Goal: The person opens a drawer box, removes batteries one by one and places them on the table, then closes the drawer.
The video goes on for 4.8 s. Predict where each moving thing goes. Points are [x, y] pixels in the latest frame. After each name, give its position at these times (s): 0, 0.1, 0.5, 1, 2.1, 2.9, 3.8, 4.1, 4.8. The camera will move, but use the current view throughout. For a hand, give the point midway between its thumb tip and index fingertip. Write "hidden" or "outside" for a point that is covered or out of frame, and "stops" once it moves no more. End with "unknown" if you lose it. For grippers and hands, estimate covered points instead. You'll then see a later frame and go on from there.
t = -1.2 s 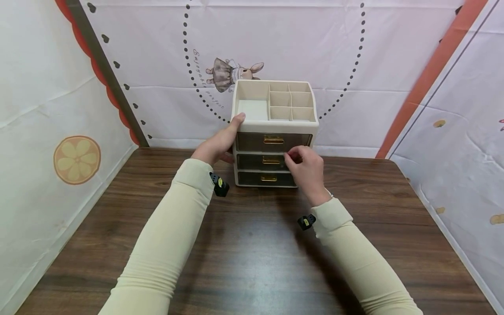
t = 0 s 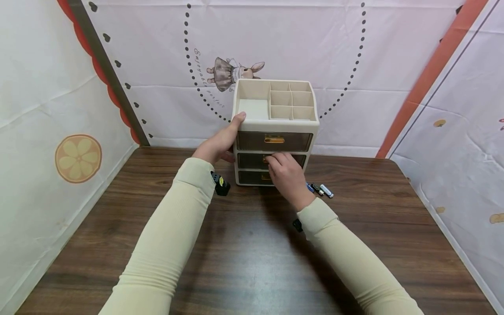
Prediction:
smoky translucent drawer with gold handle: [269, 161] [269, 161] [269, 162] [269, 165] [272, 176] [274, 181] stops
right hand: [265, 160] [265, 160] [265, 159] [264, 164] [264, 186] [265, 196] [266, 201] [266, 202] [275, 190]

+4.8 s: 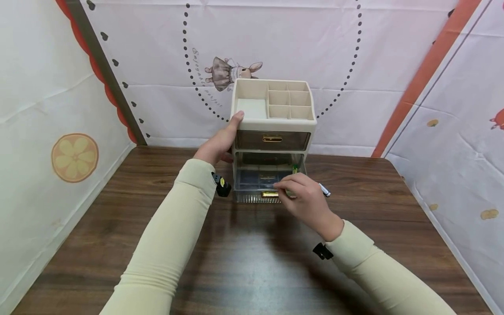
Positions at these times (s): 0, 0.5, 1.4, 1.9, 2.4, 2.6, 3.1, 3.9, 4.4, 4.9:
green battery: [290, 193] hidden hidden hidden hidden [275, 186] [277, 177] [289, 169] [299, 168] [306, 170]
right hand: [274, 188] [280, 176] [280, 184] [286, 184] [281, 186] [278, 186] [274, 179] [286, 172] [296, 171] [305, 172]

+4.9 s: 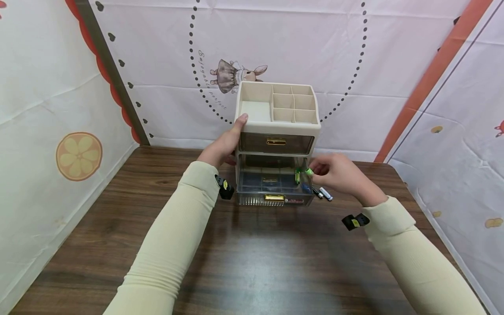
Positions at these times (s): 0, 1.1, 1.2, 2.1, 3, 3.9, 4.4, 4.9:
green battery: [310, 173] [315, 184] [315, 185] [316, 196] [315, 204] stops
right hand: [308, 175] [313, 186] [313, 186] [309, 191] [306, 199] [306, 196] stops

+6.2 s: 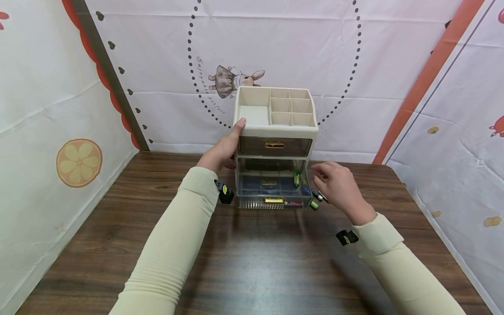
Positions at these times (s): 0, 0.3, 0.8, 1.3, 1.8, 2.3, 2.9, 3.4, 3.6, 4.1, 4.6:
red and black battery: [293, 203] [293, 203] [293, 203] [293, 203] [293, 203] hidden hidden hidden hidden hidden [281, 190]
right hand: [311, 173] [306, 174] [296, 179] [289, 184] [286, 191] [285, 193] [286, 193] [288, 189] [288, 189] [285, 192] [279, 192]

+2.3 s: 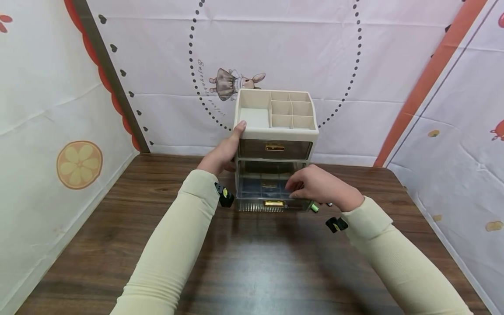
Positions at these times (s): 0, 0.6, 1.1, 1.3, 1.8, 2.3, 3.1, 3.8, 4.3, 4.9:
red and black battery: hidden hidden hidden hidden hidden [281, 192] [283, 184] [294, 181] [307, 180] [314, 180]
right hand: [285, 195] [286, 196] [288, 191] [289, 192] [285, 194] [280, 195] [277, 188] [288, 184] [301, 183] [309, 181]

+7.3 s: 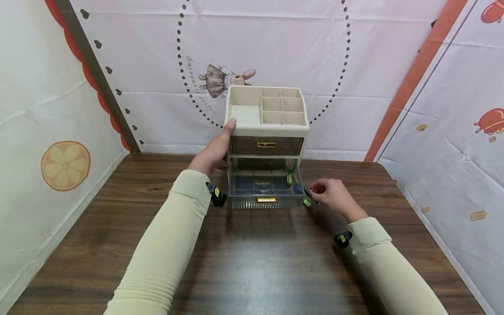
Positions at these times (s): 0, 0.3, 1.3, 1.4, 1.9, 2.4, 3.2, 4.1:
red and black battery: [314, 190] [314, 193] [311, 199] [311, 199] [311, 200] stops
right hand: [308, 193] [309, 197] [307, 198] [307, 198] [306, 199] [306, 198] [307, 193] [303, 181]

